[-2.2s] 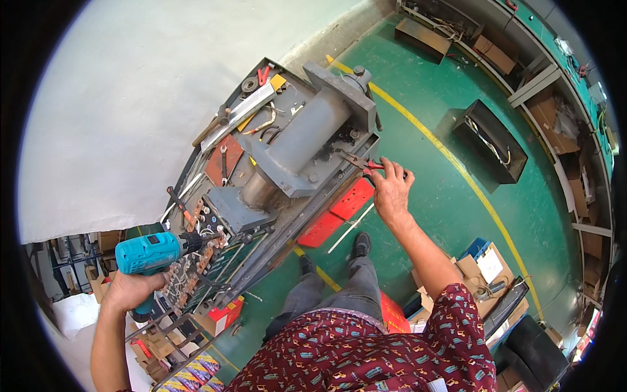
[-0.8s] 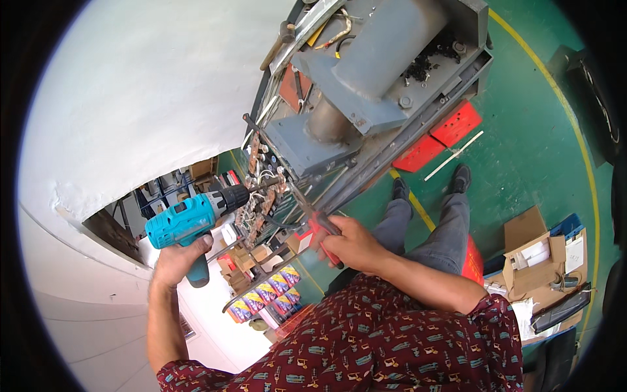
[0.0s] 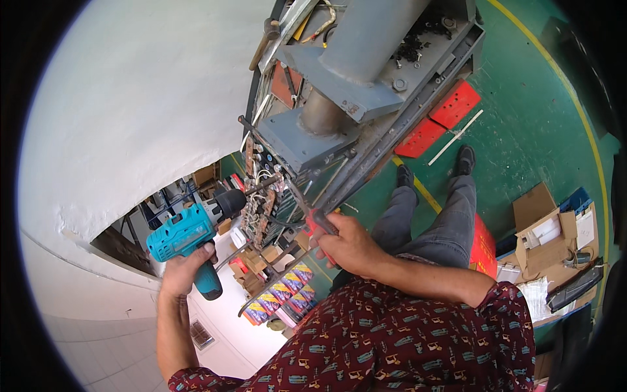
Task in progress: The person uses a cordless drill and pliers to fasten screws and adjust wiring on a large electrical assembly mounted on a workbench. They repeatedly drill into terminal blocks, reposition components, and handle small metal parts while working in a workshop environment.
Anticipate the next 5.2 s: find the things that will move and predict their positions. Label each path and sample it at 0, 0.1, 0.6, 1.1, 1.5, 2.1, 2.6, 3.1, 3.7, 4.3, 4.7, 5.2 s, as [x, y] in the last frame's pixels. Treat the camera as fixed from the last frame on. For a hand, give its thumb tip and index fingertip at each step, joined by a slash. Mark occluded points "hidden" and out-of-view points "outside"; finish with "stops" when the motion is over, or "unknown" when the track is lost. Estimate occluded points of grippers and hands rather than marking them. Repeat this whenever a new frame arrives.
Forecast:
teal cordless drill: [184, 234] [185, 233] [183, 234] [188, 243] [187, 241] [185, 237] [187, 237] [190, 227] [204, 219] stops
red-handled long-nose pliers: [312, 214] [313, 212] [312, 211] [310, 212] [309, 207] [311, 210] [311, 209] [316, 205] [466, 92] [466, 69] [467, 70] [436, 154]
left hand: [211, 247]/[207, 235] [212, 247]/[207, 235] [212, 247]/[207, 235] [217, 255]/[209, 246] [217, 252]/[210, 245] [214, 246]/[211, 240] [216, 245]/[213, 240] [216, 240]/[213, 235] [227, 236]/[223, 220] [226, 236]/[222, 220] [225, 234]/[222, 222] [225, 243]/[220, 219]
right hand: [319, 238]/[313, 233] [319, 237]/[314, 233] [313, 233]/[314, 235] [311, 234]/[311, 235] [313, 228]/[315, 235] [317, 235]/[317, 231] [322, 233]/[321, 232] [327, 227]/[327, 227] [481, 130]/[474, 101] [487, 91]/[478, 74] [487, 92]/[480, 76] [448, 191]/[436, 170]

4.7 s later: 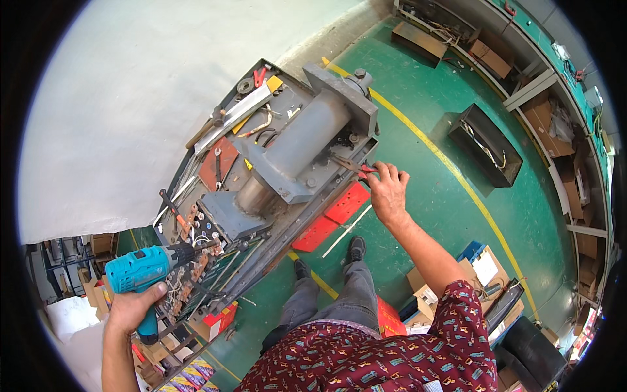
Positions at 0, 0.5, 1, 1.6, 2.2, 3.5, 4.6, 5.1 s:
teal cordless drill: [139, 270] [140, 270] [167, 303] [160, 313] [138, 287] [126, 241] [118, 238] [118, 237]
red-handled long-nose pliers: [361, 171] [338, 228] [245, 325] [228, 347] [241, 314] [220, 272] [212, 269] [212, 269]
left hand: [161, 288]/[156, 278] [164, 294]/[157, 272] [192, 316]/[187, 288] [184, 329]/[177, 307] [158, 303]/[156, 283] [143, 262]/[140, 239] [132, 257]/[129, 231] [133, 256]/[130, 231]
right hand: [374, 185]/[370, 174] [349, 253]/[338, 239] [268, 354]/[256, 340] [241, 369]/[231, 352] [247, 333]/[239, 322] [217, 283]/[214, 278] [207, 284]/[203, 279] [208, 283]/[204, 280]

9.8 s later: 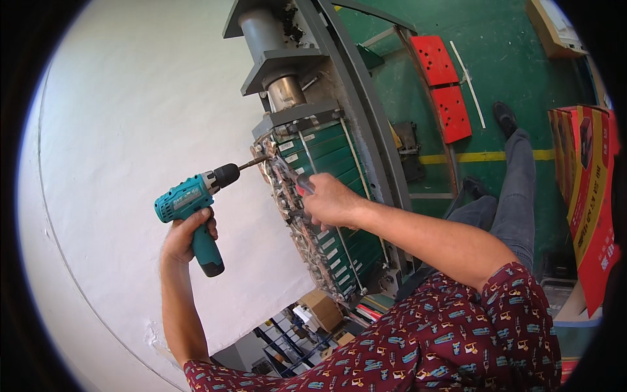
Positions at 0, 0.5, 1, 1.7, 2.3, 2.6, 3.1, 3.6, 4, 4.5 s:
teal cordless drill: [188, 200] [189, 201] [186, 204] [190, 213] [206, 213] [321, 188] [457, 298] [346, 299] [334, 242] [344, 239]
red-handled long-nose pliers: [299, 182] [301, 182] [309, 182] [322, 163] [368, 10] [351, 0] [431, 40] [453, 37] [455, 55] [457, 83]
left hand: [209, 212]/[208, 204] [213, 213]/[213, 204] [219, 208]/[222, 205] [218, 208]/[225, 193] [243, 205]/[250, 194] [360, 182]/[356, 174] [473, 284]/[476, 289] [362, 293]/[362, 293] [352, 245]/[341, 240] [358, 263]/[355, 260]
right hand: [307, 201]/[308, 203] [308, 203]/[310, 204] [315, 193]/[315, 194] [344, 179]/[335, 176] [395, 20]/[384, 23] [371, 0]/[364, 4] [446, 38]/[445, 39] [469, 40]/[469, 39] [488, 58]/[499, 46] [458, 86]/[484, 69]

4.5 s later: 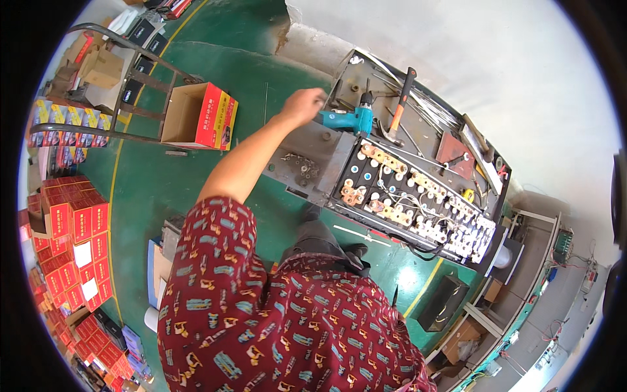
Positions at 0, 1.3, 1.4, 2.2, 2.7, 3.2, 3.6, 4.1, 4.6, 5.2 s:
red-handled long-nose pliers: [395, 298] [339, 246] [333, 233] [332, 250] [352, 269] [405, 287] [432, 302] [446, 297] [452, 291] [460, 280]
small metal screw with washer: hidden hidden hidden hidden hidden [381, 284] [414, 300] [433, 292] [437, 284] [449, 276]
left hand: [318, 105]/[322, 98] [293, 174]/[288, 172] [305, 221]/[303, 218] [303, 171]/[299, 165] [284, 168]/[281, 166] [381, 281]/[379, 279] [413, 300]/[409, 298] [431, 295]/[433, 289] [436, 285]/[437, 279] [447, 275]/[448, 267]
right hand: [396, 304]/[390, 312] [330, 258]/[337, 253] [313, 239]/[321, 236] [313, 246]/[324, 244] [334, 263]/[343, 262] [385, 289]/[393, 280] [418, 305]/[425, 296] [435, 296]/[440, 289] [443, 288]/[447, 283] [451, 284]/[453, 275]

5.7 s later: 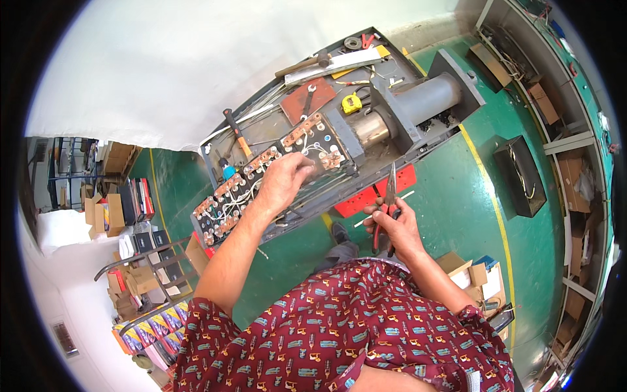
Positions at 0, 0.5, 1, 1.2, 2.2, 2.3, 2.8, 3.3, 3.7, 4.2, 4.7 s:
red-handled long-nose pliers: [389, 202] [397, 207] [421, 205] [440, 181] [455, 152] [454, 151] [452, 156] [452, 153] [452, 153] [454, 164] [441, 183]
small metal screw with washer: [316, 167] [312, 164] [308, 167] [306, 166] [302, 168] [303, 169] [303, 168] [305, 165] [301, 166] stops
left hand: [307, 170]/[308, 165] [308, 169]/[306, 166] [303, 171]/[302, 167] [299, 170]/[297, 169] [299, 170]/[292, 176] [299, 171]/[291, 177] [302, 173]/[295, 175] [302, 171]/[294, 177] [300, 168]/[294, 176] [299, 172]/[303, 167] [297, 174]/[298, 172]
right hand: [376, 212]/[378, 200] [389, 216]/[394, 208] [420, 217]/[422, 204] [437, 194]/[442, 188] [457, 168]/[459, 160] [456, 166]/[458, 159] [454, 176]/[457, 165] [453, 173]/[457, 158] [451, 173]/[455, 159] [452, 183]/[457, 168] [440, 201]/[444, 187]

